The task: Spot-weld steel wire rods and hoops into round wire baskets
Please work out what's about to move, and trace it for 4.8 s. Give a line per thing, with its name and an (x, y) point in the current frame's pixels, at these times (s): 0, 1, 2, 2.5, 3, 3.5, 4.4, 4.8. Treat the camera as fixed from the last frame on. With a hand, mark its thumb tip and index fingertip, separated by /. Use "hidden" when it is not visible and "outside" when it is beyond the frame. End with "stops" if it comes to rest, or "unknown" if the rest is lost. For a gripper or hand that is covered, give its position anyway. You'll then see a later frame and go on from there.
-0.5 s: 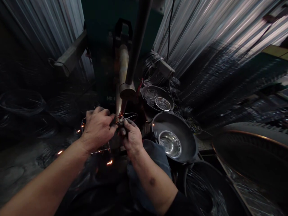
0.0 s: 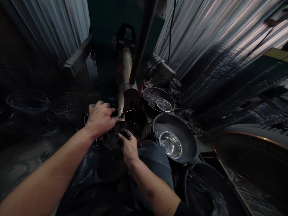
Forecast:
round wire basket: (106, 125) (103, 155) (118, 159) (119, 162) (120, 166) (120, 173) (103, 153) (106, 145)
short wire piece: hidden hidden hidden hidden hidden (166, 151) (126, 146) (125, 141)
left hand: (118, 117)/(115, 114) (103, 192)/(103, 182) (98, 165)/(101, 164) unknown
right hand: (118, 133)/(120, 131) (107, 150)/(110, 151) unknown

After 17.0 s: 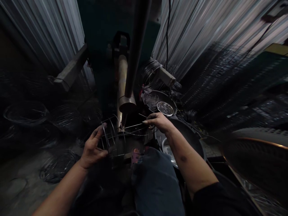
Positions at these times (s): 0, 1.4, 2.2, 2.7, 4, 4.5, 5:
round wire basket: (112, 138) (116, 137) (113, 139) (113, 135) (114, 134) (117, 132) (116, 165)
long bent wire rod: (134, 128) (134, 126) (135, 129) (130, 127) (133, 125) (135, 124) (137, 154)
left hand: (110, 145)/(105, 125) (116, 143)/(108, 122) (113, 147)/(104, 125) (114, 141)/(104, 120) (115, 138)/(105, 119) (117, 139)/(107, 120) (111, 172)/(102, 147)
right hand: (143, 122)/(147, 123) (143, 119)/(146, 120) (156, 123)/(157, 124) (132, 128)/(134, 129) (138, 120)/(139, 120) (143, 118)/(145, 121) (152, 156)/(153, 154)

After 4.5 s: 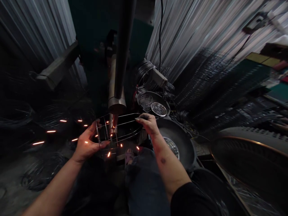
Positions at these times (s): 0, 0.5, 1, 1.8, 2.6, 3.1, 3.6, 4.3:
round wire basket: (109, 133) (106, 168) (104, 193) (104, 164) (109, 155) (106, 147) (106, 141) (107, 137)
long bent wire rod: (127, 125) (129, 156) (128, 149) (128, 141) (132, 138) (130, 130) (129, 124) (130, 119)
left hand: (108, 141)/(98, 121) (101, 175)/(92, 149) (93, 208)/(87, 176) (107, 182)/(93, 156) unknown
right hand: (135, 119)/(138, 122) (144, 157)/(145, 155) (116, 185)/(118, 187) (137, 153)/(138, 146) (128, 133)/(131, 136) (124, 126)/(126, 129) (123, 119)/(124, 123) (123, 114)/(125, 118)

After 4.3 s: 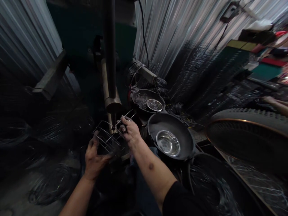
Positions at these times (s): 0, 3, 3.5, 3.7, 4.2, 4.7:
left hand: (112, 148)/(106, 135) (114, 150)/(96, 134) (116, 153)/(96, 136) (116, 149)/(97, 131) stops

